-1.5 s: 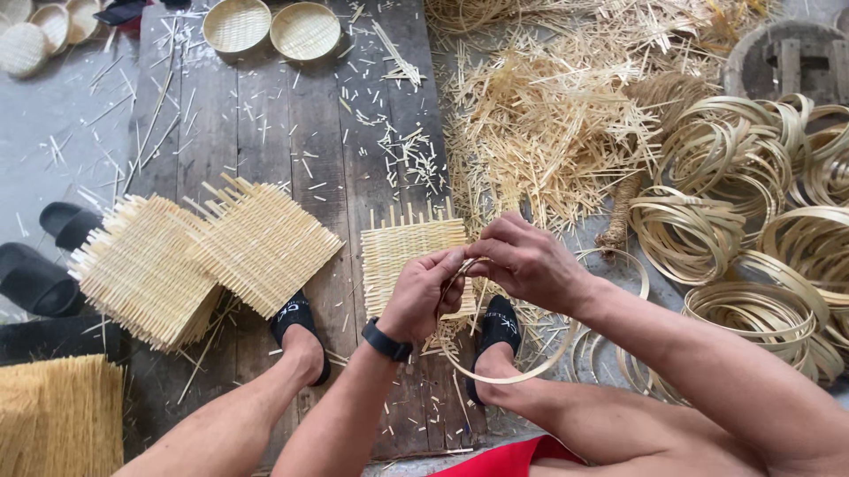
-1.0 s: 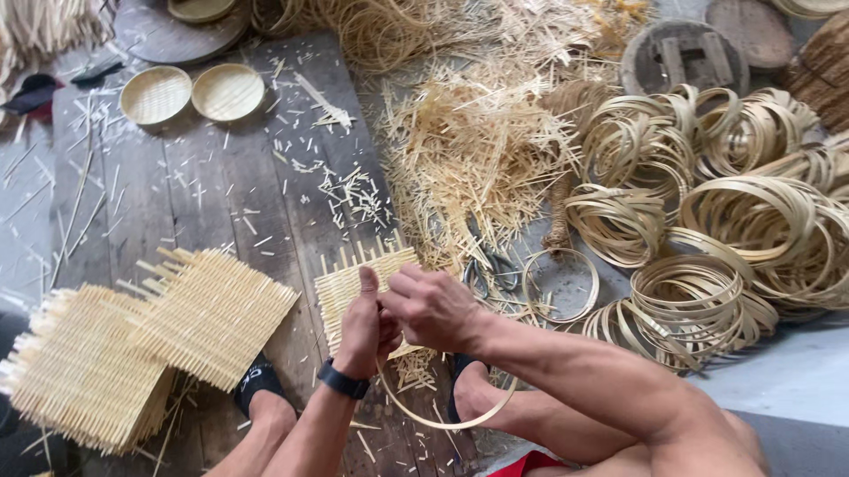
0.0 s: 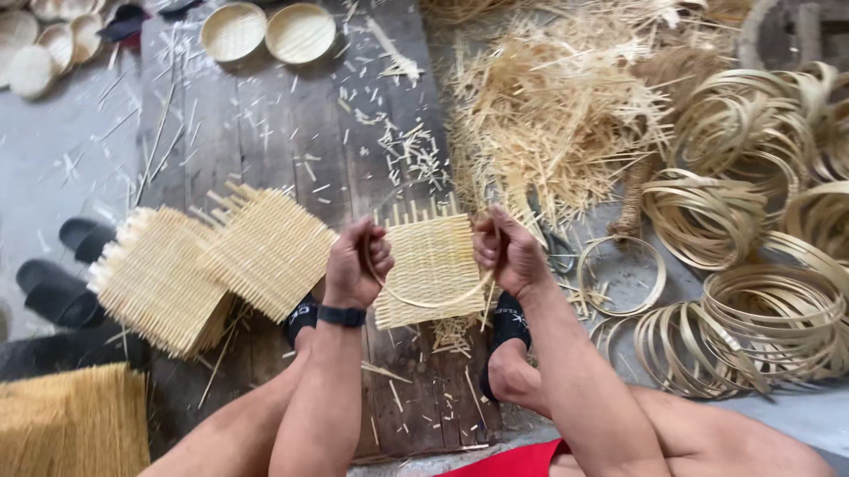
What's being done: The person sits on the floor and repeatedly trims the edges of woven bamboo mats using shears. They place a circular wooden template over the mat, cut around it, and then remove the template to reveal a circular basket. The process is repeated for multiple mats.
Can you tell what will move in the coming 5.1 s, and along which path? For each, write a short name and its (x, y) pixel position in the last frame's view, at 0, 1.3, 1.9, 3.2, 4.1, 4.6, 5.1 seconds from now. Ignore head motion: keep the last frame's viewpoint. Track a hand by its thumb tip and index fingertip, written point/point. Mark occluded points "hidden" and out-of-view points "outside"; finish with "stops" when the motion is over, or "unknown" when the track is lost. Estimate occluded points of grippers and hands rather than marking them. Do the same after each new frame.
bamboo hoop: (432, 258) (427, 275) (428, 276) (438, 269) (426, 271) (420, 264) (421, 261)
woven bamboo mat: (427, 269) (427, 269) (427, 269) (429, 248) (420, 261) (422, 251) (423, 243)
metal shears: (556, 246) (556, 246) (556, 246) (556, 246) (556, 246) (537, 244) (553, 268)
left hand: (363, 216)/(373, 235) (382, 276)/(378, 273) (387, 275)/(380, 269) (422, 232)/(425, 231) (431, 255)/(421, 235) (428, 307)/(421, 289) (446, 271)/(417, 238)
right hand: (498, 205)/(483, 228) (468, 265)/(470, 257) (467, 263)/(474, 256) (419, 316)/(411, 276) (518, 214)/(530, 229) (525, 267)/(549, 248) (547, 281)/(550, 268)

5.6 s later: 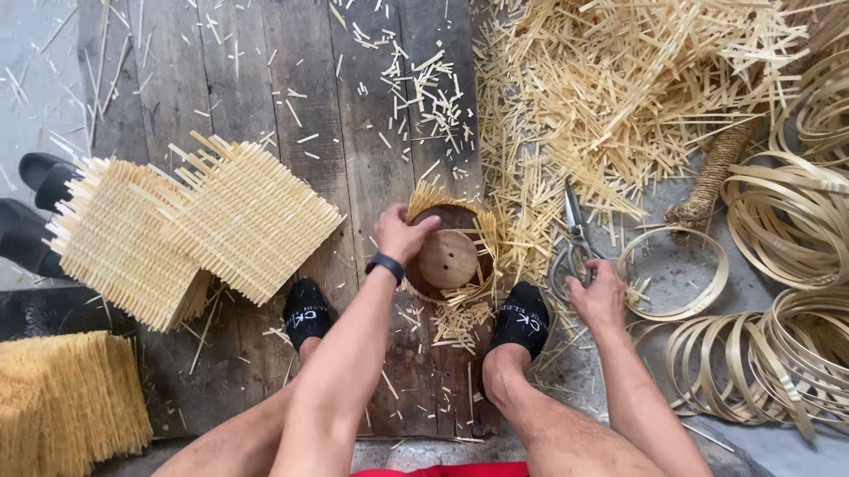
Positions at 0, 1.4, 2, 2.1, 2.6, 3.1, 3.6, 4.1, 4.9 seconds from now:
woven bamboo mat: (448, 248) (454, 248) (463, 245) (462, 245) (461, 248) (458, 254) (461, 254) (458, 263) (452, 261)
metal shears: (577, 244) (572, 251) (533, 273) (533, 270) (543, 250) (532, 242) (521, 238) (516, 237) (511, 239)
left hand: (435, 223)/(399, 202) (473, 282)/(439, 221) (494, 271)/(454, 223) (492, 271)/(453, 222) (485, 279)/(465, 223) (462, 290)/(474, 232) (477, 284)/(471, 228) (458, 295)/(481, 244) (464, 292)/(469, 236)
right hand: (569, 275)/(593, 258) (573, 288)/(594, 267) (530, 293)/(559, 278) (548, 287)/(565, 279) (550, 256)/(574, 257) (549, 250)/(567, 240) (538, 255)/(560, 240) (547, 248)/(555, 244) (539, 255)/(551, 239)

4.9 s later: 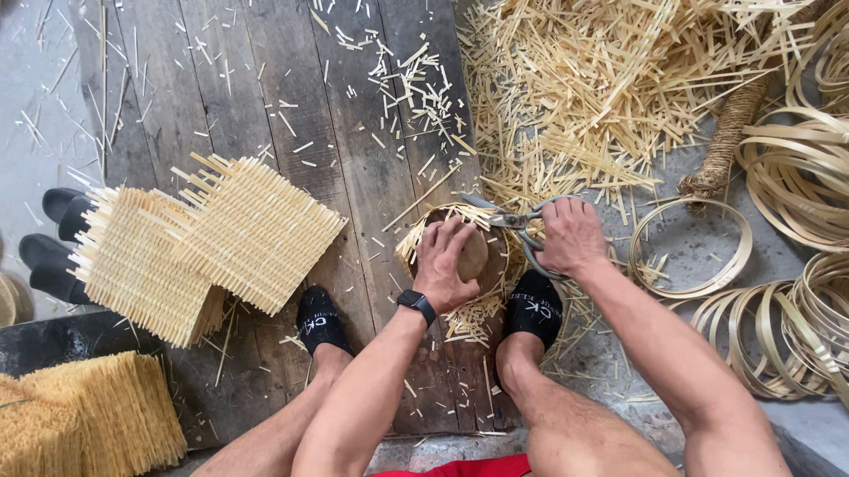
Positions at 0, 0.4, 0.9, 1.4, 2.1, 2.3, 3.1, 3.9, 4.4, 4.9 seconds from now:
bamboo hoop: (459, 253) (453, 252) (445, 248) (432, 250) (434, 250) (435, 249) (462, 272) (476, 291) (471, 299) (457, 283)
woven bamboo mat: (456, 252) (453, 250) (445, 248) (432, 250) hidden hidden hidden hidden hidden hidden
metal shears: (517, 224) (520, 223) (520, 223) (515, 222) (523, 228) (502, 224) (596, 196) stops
left hand: (471, 282)/(471, 225) (486, 276)/(459, 221) (472, 283)/(466, 225) (481, 275)/(441, 224) (463, 293)/(468, 242) (461, 303)/(473, 250) (439, 237)/(408, 219) (423, 220)/(412, 213) (417, 255)/(413, 256) (433, 274)/(432, 273)
right hand: (548, 237)/(559, 220) (540, 234)/(560, 222) (536, 242)/(555, 217) (530, 237)/(552, 214) (543, 229)/(560, 227) (522, 234)/(546, 216) (584, 235)/(623, 205) (493, 254)/(500, 258) (496, 254)/(497, 259) (486, 265)/(488, 270)

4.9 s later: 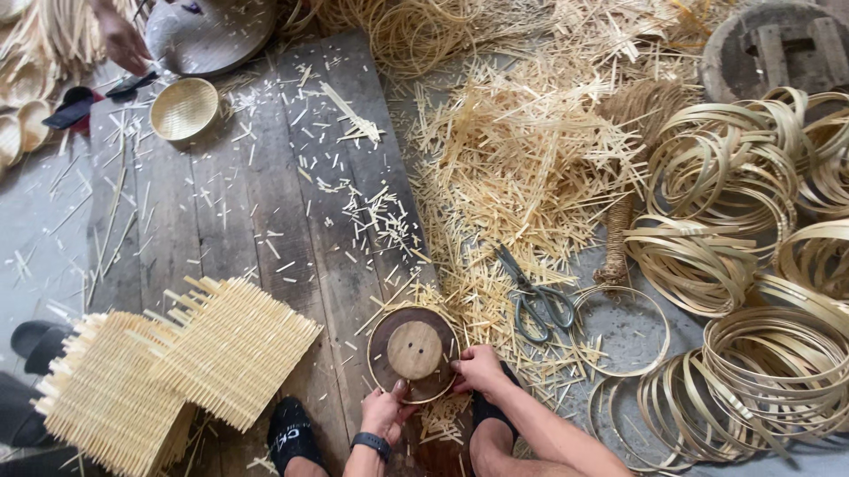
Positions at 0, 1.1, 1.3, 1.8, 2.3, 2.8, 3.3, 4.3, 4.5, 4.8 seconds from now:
bamboo hoop: (414, 355) (331, 215) (259, 129) stops
woven bamboo mat: hidden (331, 215) (259, 129) stops
round wooden template: (414, 354) (470, 339) (447, 336) (407, 331) (406, 330) hidden hidden hidden hidden hidden
woven bamboo mat: (239, 351) (239, 351) (239, 351) (236, 334) (241, 317) (402, 336) (400, 348) stops
bamboo hoop: hidden hidden hidden hidden hidden hidden (620, 332) (634, 307) (521, 320) (447, 427)
left hand: (401, 377)/(400, 377) (325, 292)/(320, 289) (410, 328)/(415, 341) (268, 365)/(261, 324) (270, 327)/(260, 303) (410, 391)/(400, 354) (363, 367)/(356, 358) (328, 350)/(312, 338) (429, 355)/(420, 333) (370, 298)/(408, 369)
right hand: (449, 363)/(451, 368) (499, 337)/(472, 343) (472, 332)/(446, 337) (440, 350)/(435, 351) (457, 333)/(450, 338) (449, 329)/(453, 324) (467, 335)/(469, 328) (645, 346)/(644, 343) (561, 333)/(549, 320) (398, 375)/(392, 360)

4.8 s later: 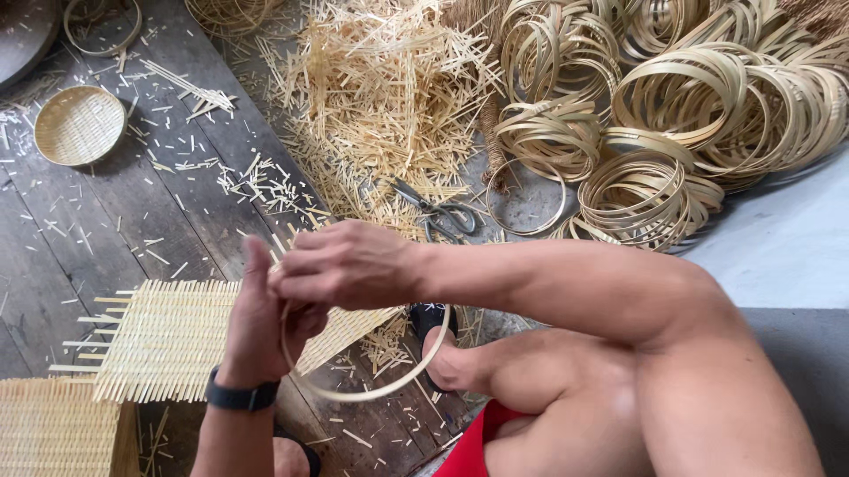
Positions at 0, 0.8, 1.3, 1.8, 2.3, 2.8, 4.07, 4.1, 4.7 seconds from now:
woven bamboo mat: (338, 318) (338, 318) (338, 318) (338, 318) (338, 318) (338, 318) (329, 266) (327, 265) (328, 285)
bamboo hoop: (365, 331) (250, 274) (308, 296) (329, 279) (333, 282) (336, 278) (344, 279) (343, 279) (342, 291)
left hand: (240, 238)/(303, 291) (161, 313)/(189, 308) (219, 291)/(231, 319) (277, 296)/(275, 296) (289, 302)/(281, 302) (293, 299)/(284, 299) (307, 250)/(310, 246) stops
right hand: (290, 296)/(280, 285) (329, 215)/(314, 240) (338, 225)/(341, 254) (361, 252)/(361, 240) (362, 253)/(362, 243) (365, 251)/(364, 241) (341, 325)/(315, 294) (342, 322)/(316, 293) (327, 236)/(325, 242)

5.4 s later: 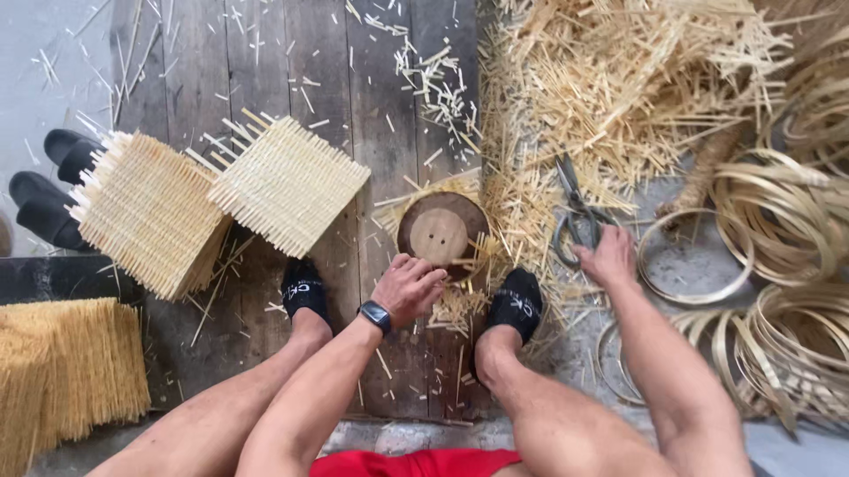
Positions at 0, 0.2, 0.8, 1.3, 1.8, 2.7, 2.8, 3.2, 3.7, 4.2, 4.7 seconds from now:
round wooden template: (442, 236) (444, 236) (446, 241) (451, 242) (451, 246) (447, 247) (447, 247) (441, 244) (443, 245) stops
metal shears: (580, 215) (576, 221) (525, 270) (508, 244) (524, 242) (520, 235) (517, 234) (518, 236) (506, 232) (495, 232) (516, 238)
woven bamboo mat: (439, 231) (441, 230) (445, 234) (451, 237) (450, 242) (446, 242) (446, 243) (439, 239) (442, 240) (443, 249) (442, 248)
bamboo hoop: (442, 236) (444, 236) (446, 241) (451, 242) (451, 246) (447, 247) (447, 247) (441, 244) (443, 245) stops
left hand: (441, 288)/(445, 270) (472, 262)/(438, 206) (473, 248)/(423, 209) (475, 259)/(447, 214) (467, 276)/(470, 223) (453, 277)/(466, 221) (450, 276)/(465, 220) (467, 262)/(435, 212) (456, 279)/(459, 220) (445, 295)/(472, 243) (453, 285)/(449, 224)
right hand: (574, 245)/(601, 223) (570, 252)/(588, 238) (521, 286)/(549, 268) (528, 254)/(551, 250) (540, 248)/(557, 245) (543, 252)/(557, 234) (530, 252)/(549, 231) (529, 254)/(549, 240) (517, 243)/(543, 230) (526, 249)/(538, 235) (533, 249)/(545, 239)

